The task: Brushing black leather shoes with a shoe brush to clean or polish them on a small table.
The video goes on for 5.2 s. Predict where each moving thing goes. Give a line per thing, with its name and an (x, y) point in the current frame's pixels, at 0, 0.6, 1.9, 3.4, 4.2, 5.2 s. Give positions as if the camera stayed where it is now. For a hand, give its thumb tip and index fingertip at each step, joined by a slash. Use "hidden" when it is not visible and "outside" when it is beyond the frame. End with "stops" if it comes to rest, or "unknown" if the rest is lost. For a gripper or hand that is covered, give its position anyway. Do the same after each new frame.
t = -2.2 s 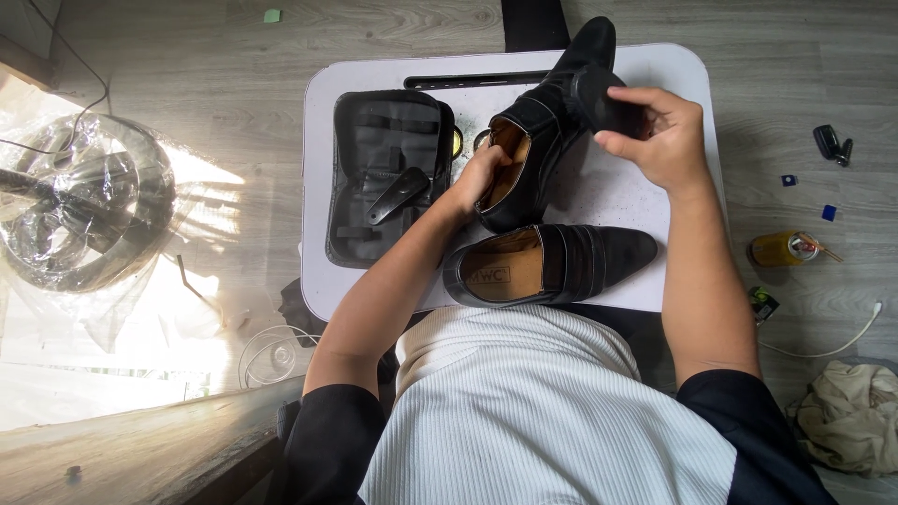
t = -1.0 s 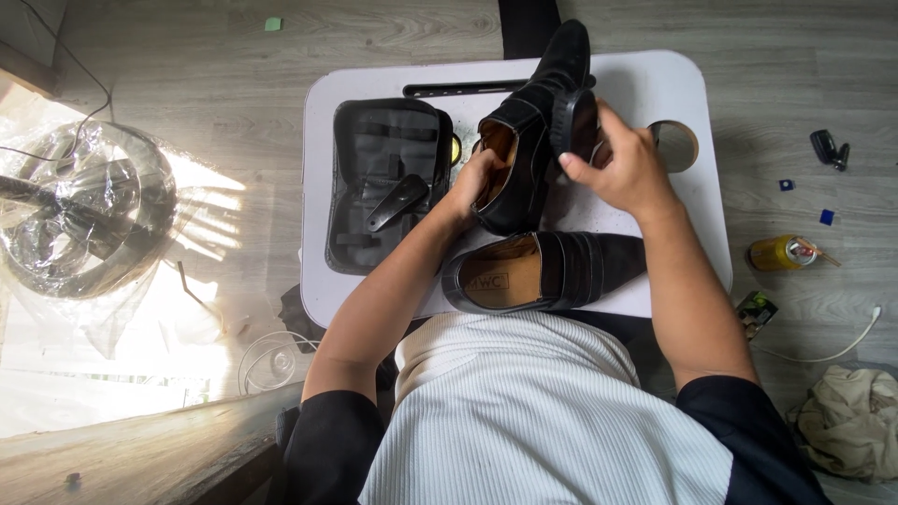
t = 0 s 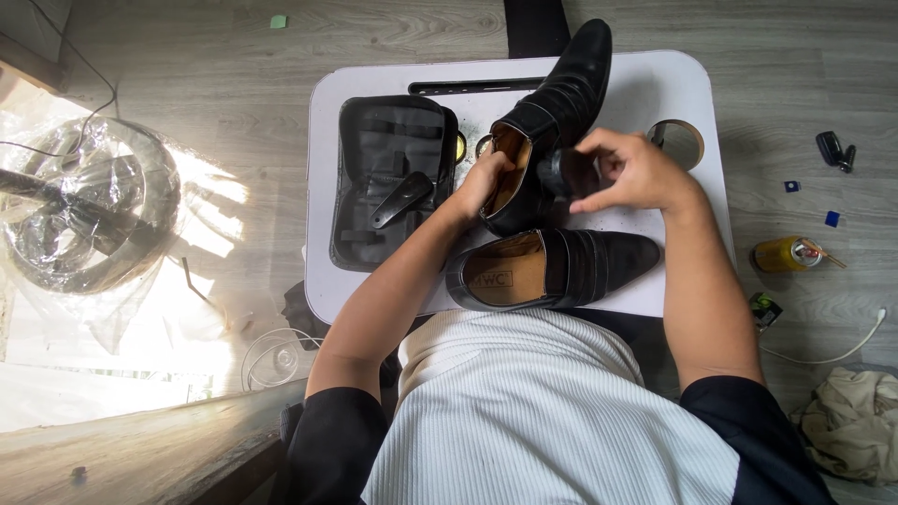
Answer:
black shoe brush: (568, 174) (587, 121) (573, 161) (595, 119) (572, 172) (566, 180)
right hand: (572, 207)/(576, 150) (580, 168)/(592, 140) (577, 198)/(579, 162) (581, 170)/(595, 146) (578, 205)/(576, 173) (572, 211)/(566, 172)

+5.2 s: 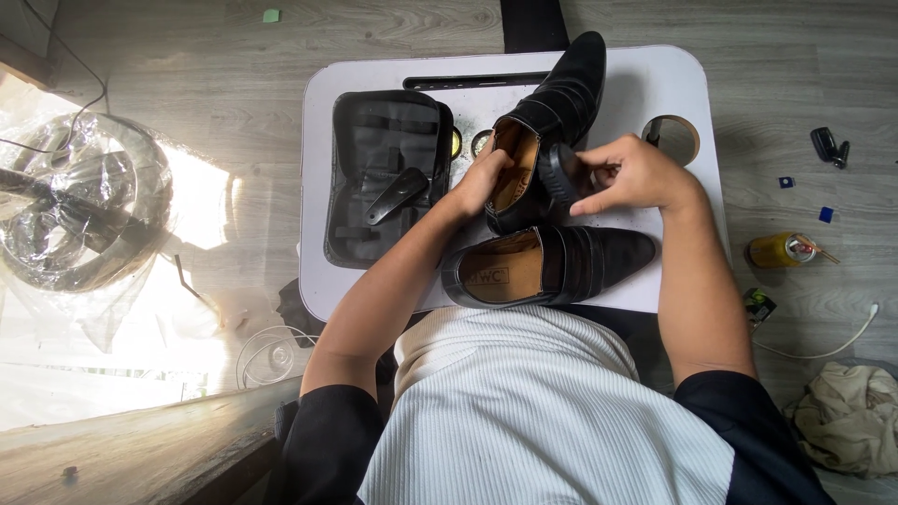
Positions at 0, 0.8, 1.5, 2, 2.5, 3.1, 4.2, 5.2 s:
black shoe brush: (564, 175) (573, 154) (570, 150) (568, 135) (558, 179) (559, 155) (558, 178) (558, 162)
right hand: (570, 207)/(564, 168) (579, 196)/(578, 161) (580, 189)/(583, 162) (569, 186)/(576, 165) (567, 211)/(560, 171) (564, 201)/(568, 165) (567, 211)/(571, 182) (565, 204)/(571, 182)

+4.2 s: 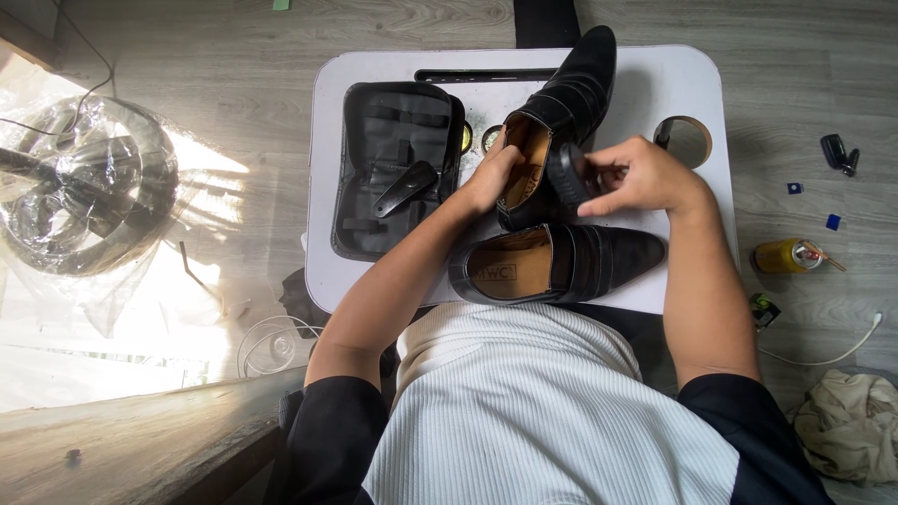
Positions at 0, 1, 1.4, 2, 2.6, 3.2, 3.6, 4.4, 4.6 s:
black shoe brush: (570, 175) (570, 159) (567, 184) (590, 126) (593, 133) (566, 183) (563, 191) (605, 118) (589, 134)
right hand: (578, 209)/(582, 179) (577, 202)/(583, 179) (580, 216)/(572, 178) (587, 176)/(591, 153) (591, 178)/(597, 152) (575, 218)/(570, 179) (576, 224)/(571, 186) (596, 151)/(610, 126) (585, 171)/(594, 145)

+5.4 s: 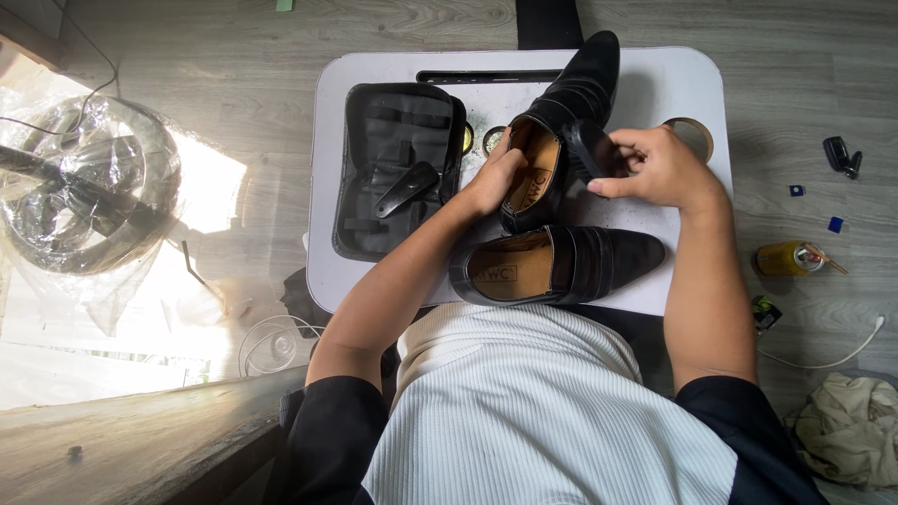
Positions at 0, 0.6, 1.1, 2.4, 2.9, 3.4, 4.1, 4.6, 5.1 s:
black shoe brush: (588, 151) (577, 172) (595, 140) (573, 180) (606, 124) (610, 103) (601, 106) (619, 89) (602, 110)
right hand: (589, 186)/(601, 159) (583, 211)/(584, 171) (597, 182)/(606, 151) (580, 207)/(578, 168) (596, 169)/(604, 136) (598, 137)/(621, 81) (594, 140)/(603, 96) (607, 126)/(619, 94) (599, 142)/(608, 89)

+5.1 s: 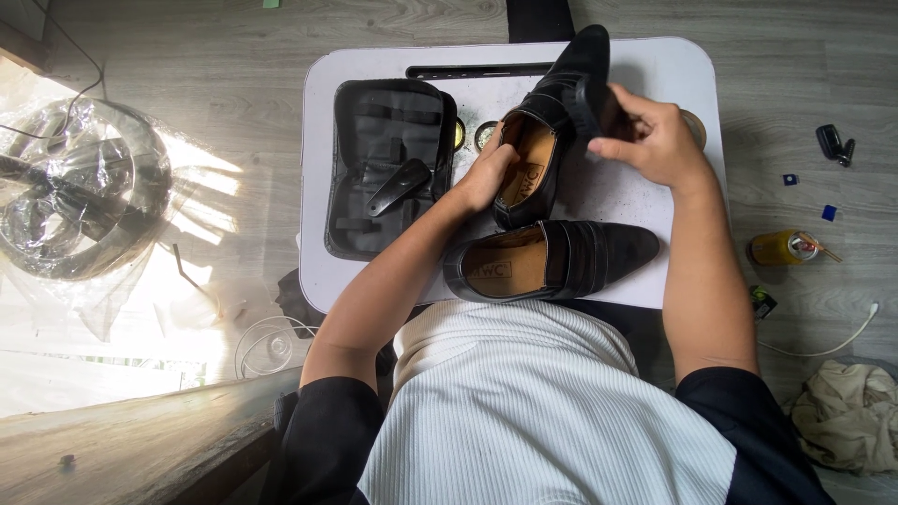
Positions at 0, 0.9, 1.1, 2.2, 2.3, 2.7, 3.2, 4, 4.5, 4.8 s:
black shoe brush: (591, 105) (587, 113) (605, 88) (594, 110) (588, 112) (607, 90) (584, 133) (572, 157) (595, 100) (576, 150)
right hand: (589, 138)/(597, 83) (593, 144)/(594, 92) (595, 122)/(623, 73) (588, 148)/(596, 80) (591, 148)/(603, 79) (590, 135)/(616, 66) (581, 172)/(583, 95) (583, 191)/(568, 117) (582, 147)/(600, 71) (579, 178)/(575, 102)

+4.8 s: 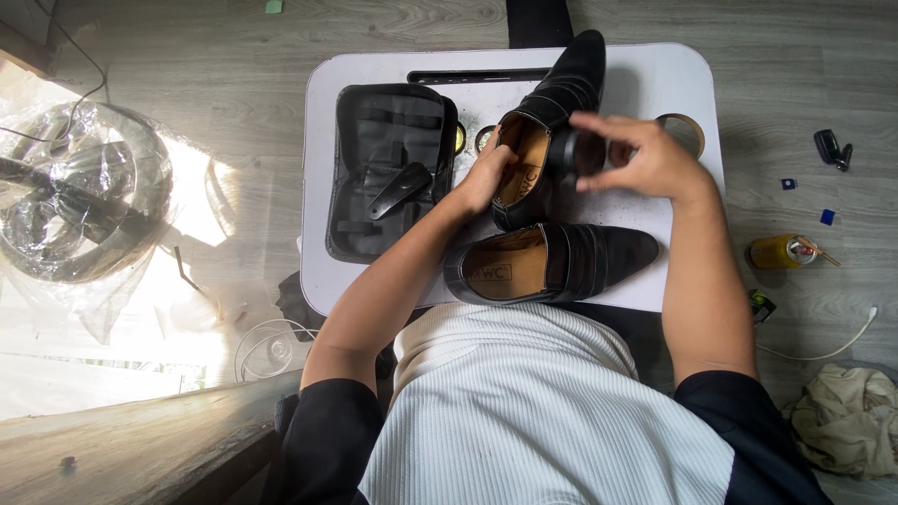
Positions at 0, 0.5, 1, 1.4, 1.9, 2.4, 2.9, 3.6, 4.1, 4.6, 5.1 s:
black leather shoe: (546, 128) (546, 120) (539, 119) (535, 115) (537, 113) (534, 113) (535, 112) (534, 110) stops
black shoe brush: (575, 153) (606, 99) (572, 140) (561, 163) (583, 118) (583, 111) (567, 142) (568, 140) (567, 145) (585, 114) (557, 156)
left hand: (514, 157)/(513, 124) (510, 158)/(517, 132) (504, 152)/(507, 156) (499, 150)/(507, 153) (499, 150)/(501, 152) (498, 147)/(502, 150) (500, 151)/(502, 146) (505, 137)/(511, 135) (501, 152)/(504, 148) (509, 166)/(505, 154) (504, 155)/(503, 158)
right hand: (578, 181)/(574, 106) (588, 143)/(615, 65) (576, 182)/(577, 107) (566, 194)/(559, 121) (574, 161)/(591, 85) (573, 166)/(584, 90) (565, 182)/(572, 101) (561, 180)/(574, 111) (564, 176)/(582, 105) (567, 166)/(588, 96) (560, 186)/(568, 116)

